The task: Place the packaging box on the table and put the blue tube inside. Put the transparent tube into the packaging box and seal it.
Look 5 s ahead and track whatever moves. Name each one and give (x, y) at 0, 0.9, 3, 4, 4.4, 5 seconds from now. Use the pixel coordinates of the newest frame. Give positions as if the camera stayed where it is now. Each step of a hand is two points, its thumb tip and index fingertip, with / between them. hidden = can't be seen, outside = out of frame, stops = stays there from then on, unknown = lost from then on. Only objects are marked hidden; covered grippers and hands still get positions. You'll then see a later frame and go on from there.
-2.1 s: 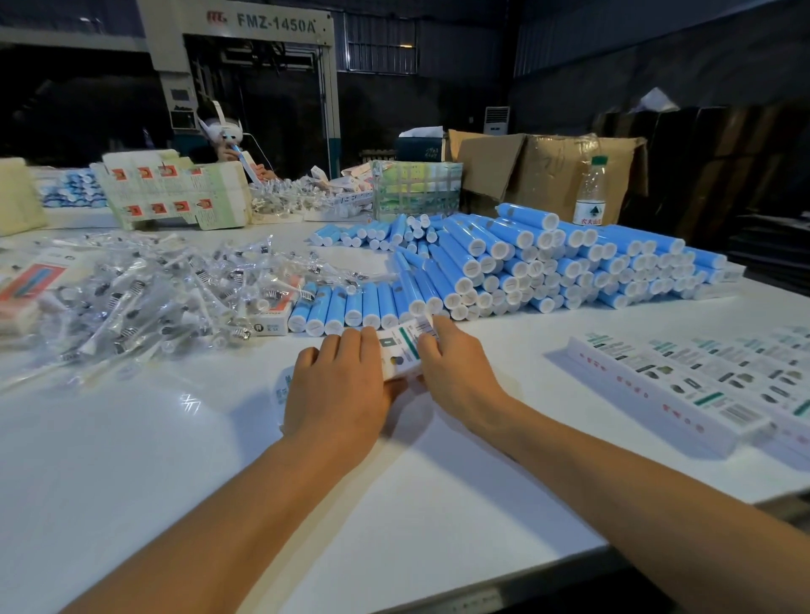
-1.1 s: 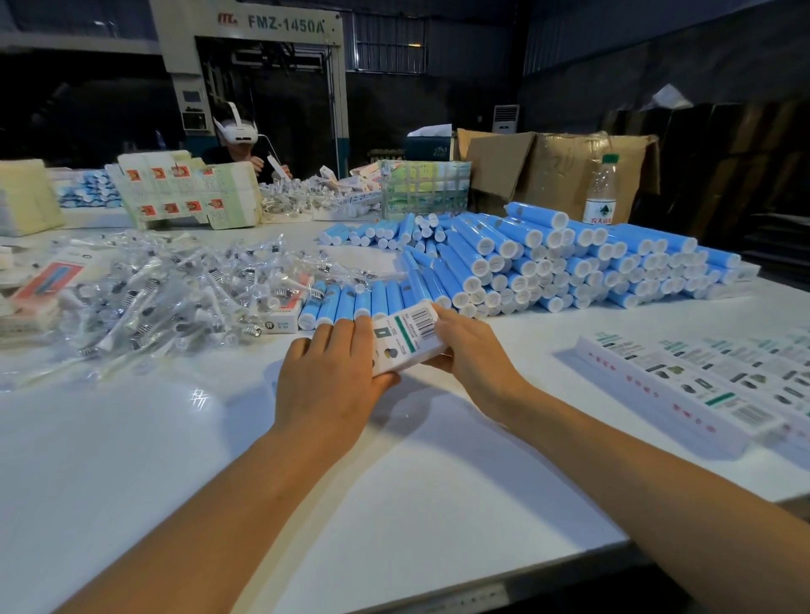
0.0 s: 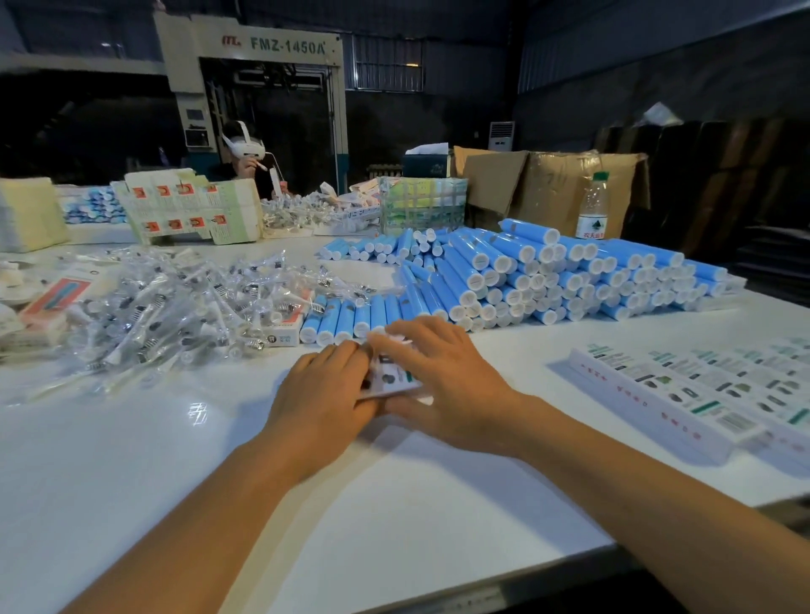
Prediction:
white printed packaging box: (367, 379) (658, 382) hidden (618, 376) stops
blue tube with white cap: hidden hidden hidden (337, 322) (337, 322) (320, 333)
left hand: (394, 384)/(376, 350) (389, 397)/(391, 389) unknown
right hand: (380, 394)/(373, 327) (550, 349)/(548, 331) unknown

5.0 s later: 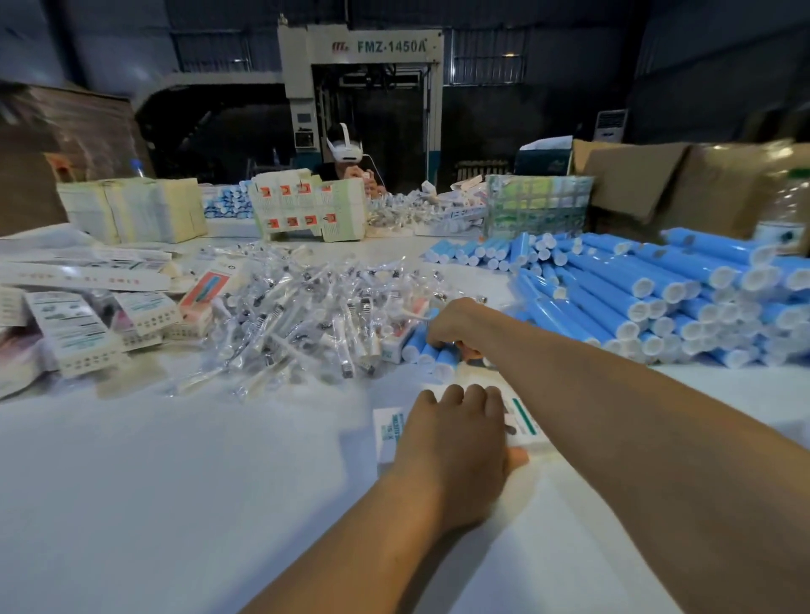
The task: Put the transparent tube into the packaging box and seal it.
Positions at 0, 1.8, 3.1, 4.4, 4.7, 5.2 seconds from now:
white printed packaging box: (463, 429) (493, 424) (480, 421) (518, 416) (516, 398) (498, 404)
left hand: (522, 439)/(489, 388) (560, 436)/(515, 366) (532, 435)/(496, 370) (584, 438)/(533, 353) (574, 425)/(502, 347) (553, 424)/(502, 347)
right hand: (436, 342)/(443, 338) (642, 351)/(623, 371) (535, 242)/(530, 241) (606, 387)/(609, 397) (630, 358)/(617, 358) (588, 397)/(577, 393)

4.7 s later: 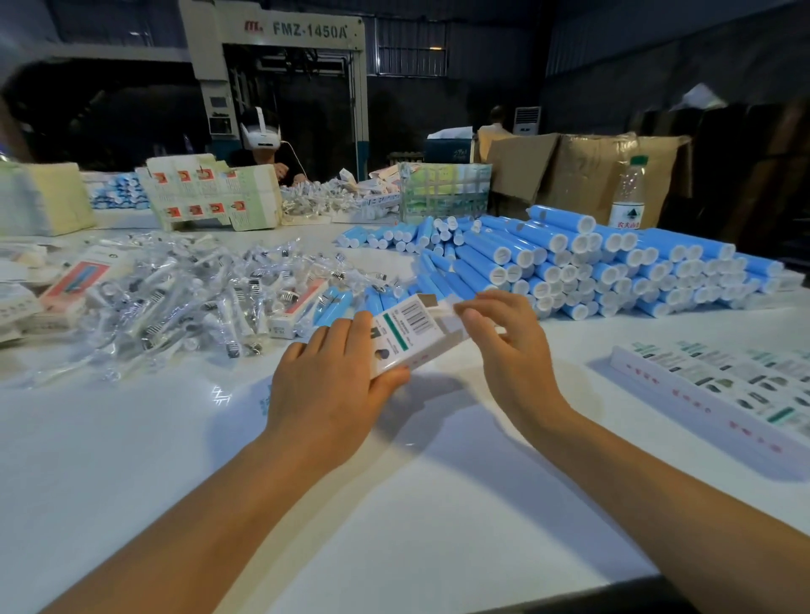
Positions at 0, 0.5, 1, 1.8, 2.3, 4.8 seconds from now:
white printed packaging box: (370, 351) (358, 359) (363, 363) (372, 363) (373, 365) (743, 401)
left hand: (407, 365)/(365, 310) (400, 369)/(366, 310) (408, 377)/(377, 314) (417, 371)/(385, 311) (419, 373)/(383, 306) (403, 410)/(397, 387)
right hand: (463, 308)/(449, 308) (433, 345)/(424, 342) (435, 347)/(425, 318) (424, 348)/(423, 340) (444, 334)/(419, 343) (732, 386)/(747, 363)

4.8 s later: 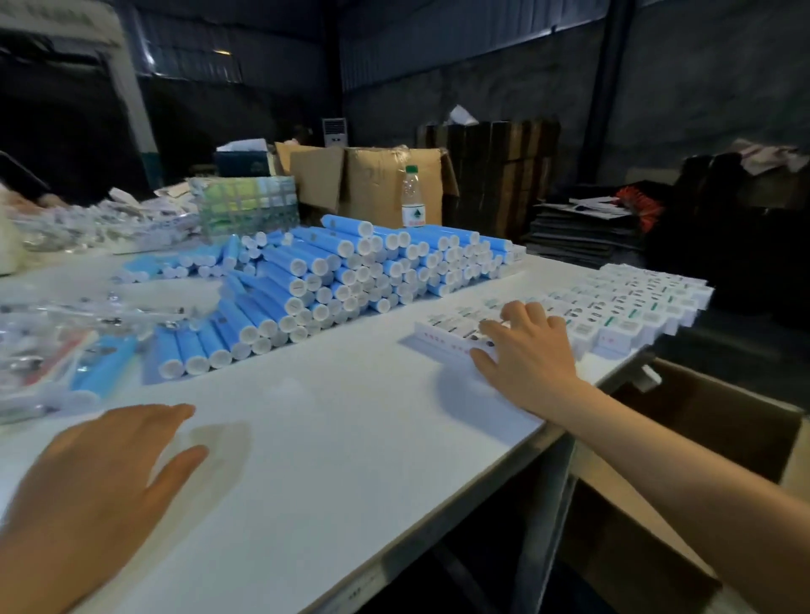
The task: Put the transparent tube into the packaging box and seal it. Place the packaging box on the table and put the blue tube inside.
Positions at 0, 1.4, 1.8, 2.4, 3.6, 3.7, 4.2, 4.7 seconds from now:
white printed packaging box: (481, 349) hidden hidden hidden (459, 346) stops

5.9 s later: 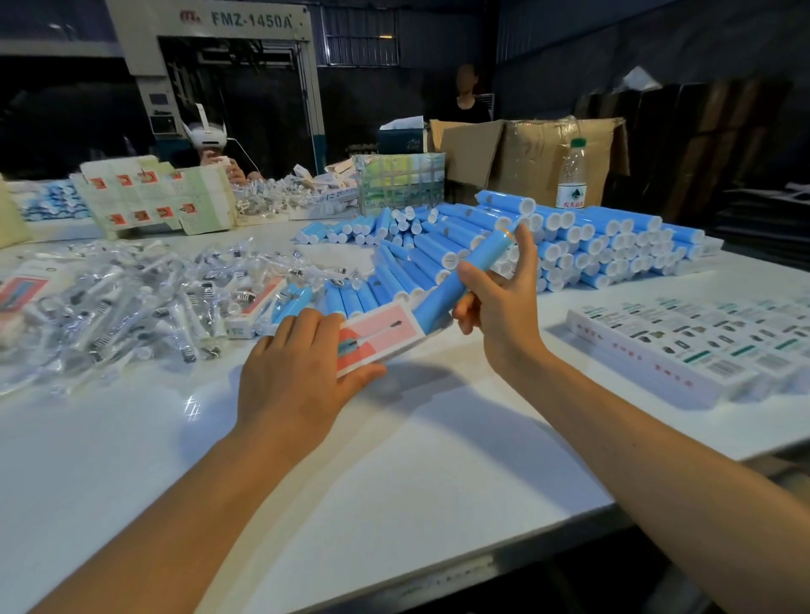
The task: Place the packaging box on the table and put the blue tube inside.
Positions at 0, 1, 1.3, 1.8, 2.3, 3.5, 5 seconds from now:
white packaging box with pink front: (342, 348) (331, 360) (336, 379) (323, 383) (337, 369) (336, 332) (338, 358)
transparent wrapped tube: hidden hidden hidden (254, 319) (386, 257) hidden hidden
left hand: (381, 362)/(335, 337) (380, 367)/(336, 335) (380, 385)/(334, 350) (376, 379)/(340, 352) (374, 375)/(342, 352) (366, 347)/(318, 320) (367, 391)/(325, 352)
right hand: (458, 268)/(505, 224) (449, 281)/(432, 295) (309, 277)/(322, 298) (266, 317)/(254, 318) (383, 230)/(385, 205) (430, 294)/(419, 299) (398, 330)/(395, 342)

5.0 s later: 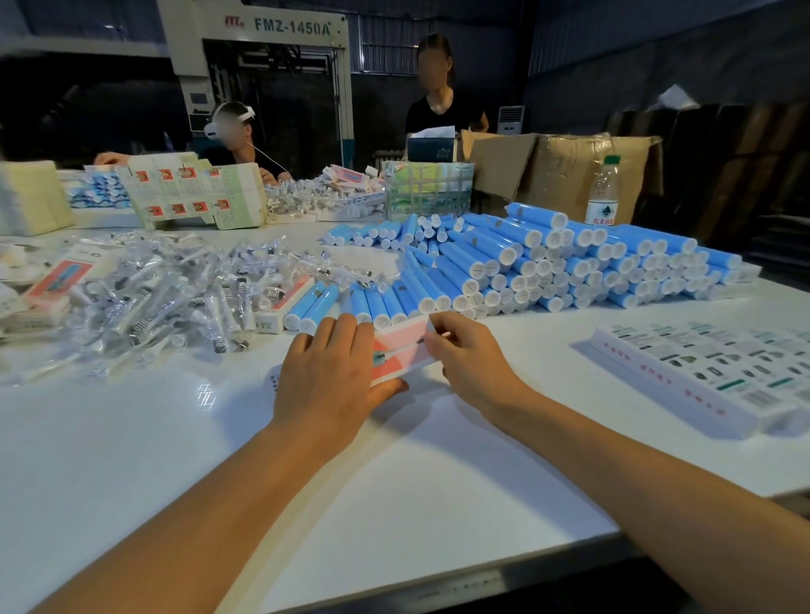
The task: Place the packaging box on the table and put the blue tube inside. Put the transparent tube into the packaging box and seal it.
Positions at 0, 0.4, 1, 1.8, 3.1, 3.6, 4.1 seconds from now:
white packaging box with pink front: (364, 358) (363, 355) (368, 352) (368, 355) (374, 357) (643, 379) (732, 370)
left hand: (391, 393)/(353, 351) (408, 371)/(362, 328) (411, 362)/(359, 337) (392, 386)/(349, 343) (395, 387)/(351, 356) unknown
right hand: (425, 335)/(421, 346) (416, 331)/(416, 323) (433, 315)/(411, 317) (430, 327)/(405, 316) (403, 379)/(380, 317) (629, 391)/(618, 357) (593, 338)/(594, 328)

